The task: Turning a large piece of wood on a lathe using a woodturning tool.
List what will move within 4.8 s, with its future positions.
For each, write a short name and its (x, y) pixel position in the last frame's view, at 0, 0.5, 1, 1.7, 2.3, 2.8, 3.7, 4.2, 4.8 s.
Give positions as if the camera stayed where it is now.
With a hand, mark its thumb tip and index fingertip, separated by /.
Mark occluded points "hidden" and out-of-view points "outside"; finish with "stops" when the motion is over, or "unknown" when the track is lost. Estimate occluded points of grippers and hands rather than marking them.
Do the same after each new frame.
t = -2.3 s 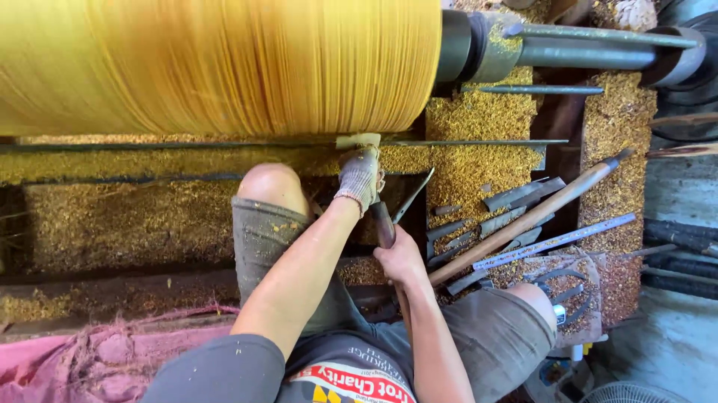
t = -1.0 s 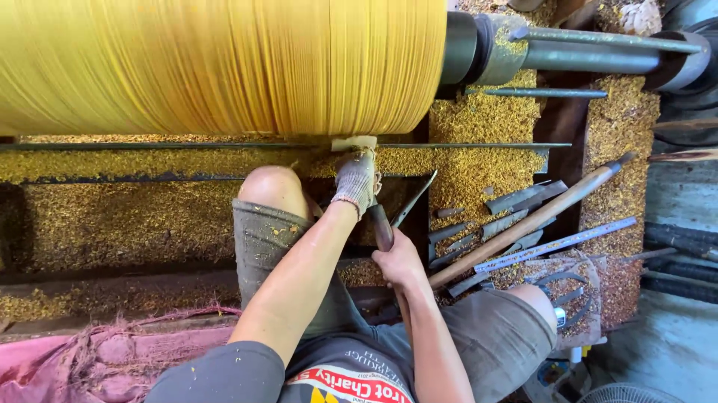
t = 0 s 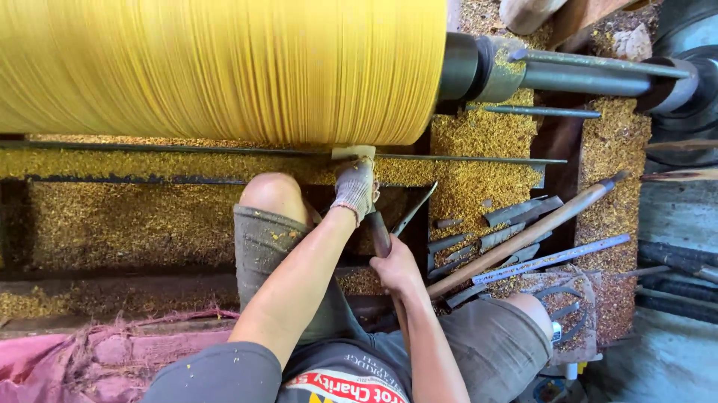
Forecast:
left hand: (368, 161)/(370, 173) (366, 160)/(369, 170) (363, 158)/(366, 172) (363, 161)/(363, 173) (362, 158)/(364, 171) (365, 156)/(368, 168) (363, 156)/(366, 168) (358, 155)/(358, 165) (355, 155)/(359, 167)

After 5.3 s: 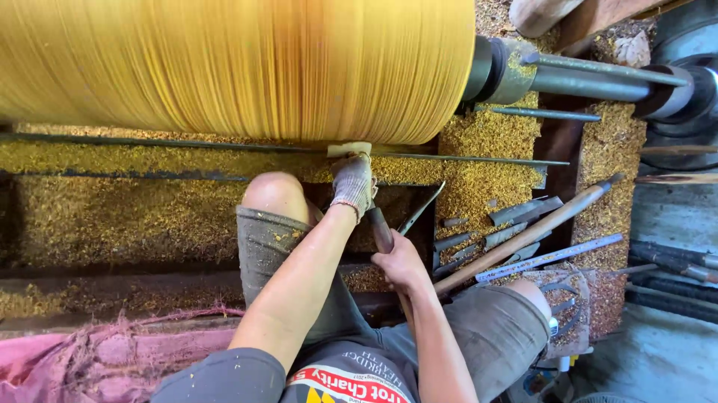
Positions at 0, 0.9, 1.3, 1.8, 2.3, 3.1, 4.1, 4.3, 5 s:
long-handled woodturning tool with dark shaft: (380, 229) (378, 234) (380, 233) (378, 231) (417, 262) (373, 298) (362, 250) (361, 246) (363, 243)
left hand: (363, 155)/(366, 164) (360, 156)/(362, 168) (359, 158)/(363, 171) (351, 161)/(361, 171) (416, 157)/(425, 173) (388, 212)/(388, 219) (373, 160)/(374, 173) stops
right hand: (373, 257)/(377, 240) (372, 260)/(374, 241) (373, 261)/(377, 242) (373, 258)/(376, 239) (401, 274)/(413, 269) (356, 323)/(380, 318) (356, 263)/(355, 281) (356, 260)/(362, 278) (358, 259)/(362, 272)

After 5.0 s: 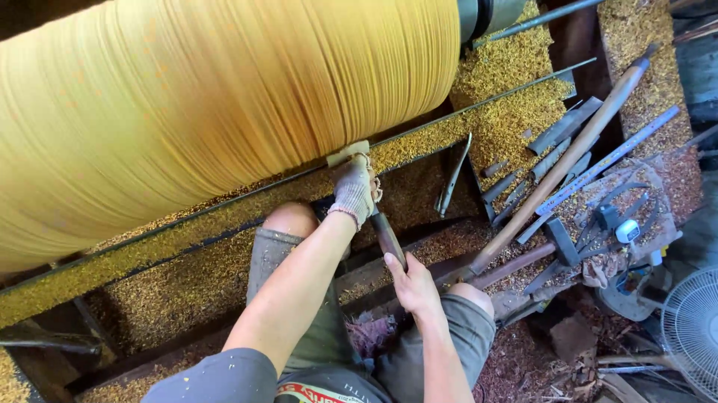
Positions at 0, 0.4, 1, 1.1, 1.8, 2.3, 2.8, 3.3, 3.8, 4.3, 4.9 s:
left hand: (364, 155)/(370, 166) (368, 155)/(373, 163) (379, 154)/(380, 164) (377, 153)/(376, 163) (365, 156)/(364, 166) (364, 154)/(365, 166) (366, 157)/(366, 166) (367, 156)/(365, 166) (365, 155)/(363, 165) (363, 147)/(363, 171) (363, 165)/(362, 173)

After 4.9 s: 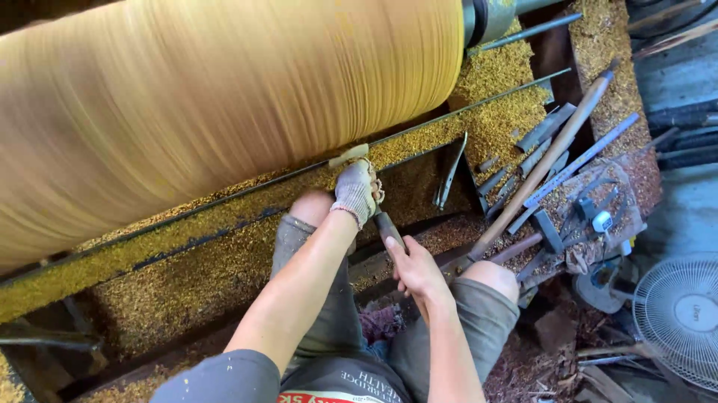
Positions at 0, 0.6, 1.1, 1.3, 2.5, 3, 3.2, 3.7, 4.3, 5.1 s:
long-handled woodturning tool with dark shaft: (388, 232) (383, 221) (383, 221) (381, 225) (381, 222) (379, 220) stops
left hand: (368, 162)/(368, 169) (358, 155)/(362, 160) (358, 157)/(362, 161) (354, 156)/(357, 164) (352, 152)/(356, 163) (353, 156)/(359, 160) (353, 155)/(356, 161) (354, 157)/(356, 164) (351, 156)/(353, 162) (345, 157)/(353, 159)
right hand: (390, 238)/(391, 249) (382, 225)/(388, 245) (382, 224)/(388, 244) (381, 226)/(387, 243) (380, 226)/(386, 243) (379, 225)/(383, 243) stops

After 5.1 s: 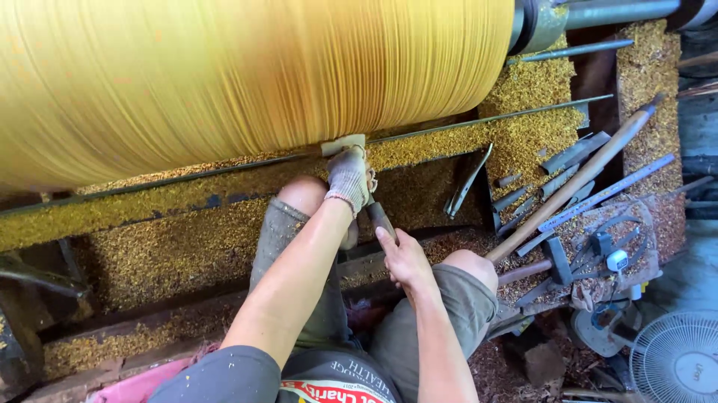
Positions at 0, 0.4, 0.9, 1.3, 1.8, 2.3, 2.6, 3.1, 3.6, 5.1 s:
left hand: (360, 150)/(367, 153) (361, 149)/(364, 155) (359, 147)/(361, 154) (358, 147)/(361, 154) (358, 147)/(361, 152) (357, 147)/(358, 154) (357, 146)/(359, 152) (355, 148)/(357, 154) (353, 144)/(356, 151) (347, 144)/(352, 150)

